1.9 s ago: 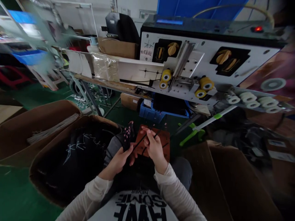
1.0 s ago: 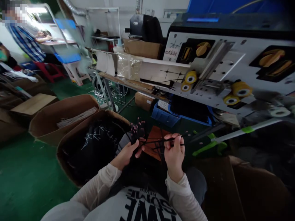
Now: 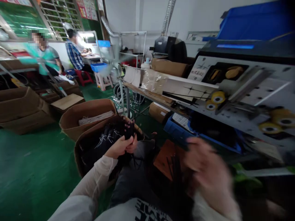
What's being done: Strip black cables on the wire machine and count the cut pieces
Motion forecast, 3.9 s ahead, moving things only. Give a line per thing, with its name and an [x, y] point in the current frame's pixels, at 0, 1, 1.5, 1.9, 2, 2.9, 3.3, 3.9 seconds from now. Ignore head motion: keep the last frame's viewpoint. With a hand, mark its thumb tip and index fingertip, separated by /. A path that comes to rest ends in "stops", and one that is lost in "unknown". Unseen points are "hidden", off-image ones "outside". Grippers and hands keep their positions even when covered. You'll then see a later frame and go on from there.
bundle of black cables: [129, 135] [162, 169] [151, 150] [128, 133] [124, 132] [149, 140] [147, 144] [139, 144]
left hand: [133, 137]/[133, 144] [162, 181]/[155, 185] [156, 159]/[158, 152] [134, 131]/[136, 134] [131, 129]/[133, 132] [152, 142]/[153, 146] [151, 149]/[150, 155] [145, 148]/[146, 153]
right hand: [182, 141]/[175, 140] [168, 136]/[164, 139] [176, 136]/[173, 139] unknown

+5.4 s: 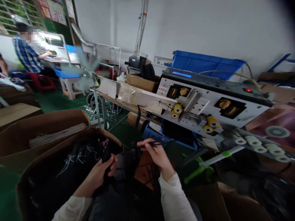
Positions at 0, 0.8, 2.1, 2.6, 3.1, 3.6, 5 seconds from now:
bundle of black cables: [106, 155] [123, 159] [100, 160] [82, 152] [61, 143] [123, 159] hidden
left hand: [115, 156]/[117, 161] [127, 165]/[130, 167] [107, 164]/[109, 165] unknown
right hand: [146, 143]/[143, 144] [132, 143]/[130, 143] [137, 173]/[137, 168] [135, 172]/[134, 173] [140, 163]/[138, 162] [127, 188]/[123, 190] unknown

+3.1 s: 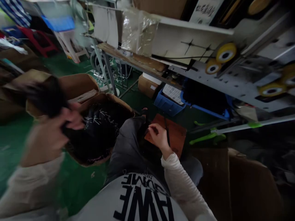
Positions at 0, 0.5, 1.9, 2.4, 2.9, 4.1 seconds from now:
bundle of black cables: [53, 104] [132, 124] hidden [137, 129] [132, 127] [4, 123]
left hand: [86, 115]/[92, 113] [137, 125]/[138, 125] unknown
right hand: [150, 128]/[148, 127] [137, 148]/[133, 150] unknown

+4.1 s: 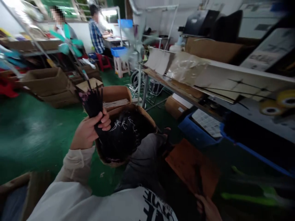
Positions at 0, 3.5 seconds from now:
bundle of black cables: [96, 112] [155, 139]
left hand: [106, 115]/[108, 114] [161, 146]/[162, 147]

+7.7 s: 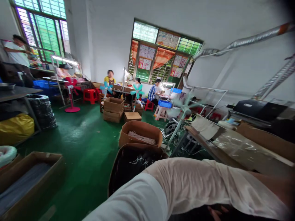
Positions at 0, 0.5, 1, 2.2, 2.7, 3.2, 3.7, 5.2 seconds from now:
bundle of black cables: hidden hidden outside [193, 125] [187, 130] [216, 171] [223, 177] outside

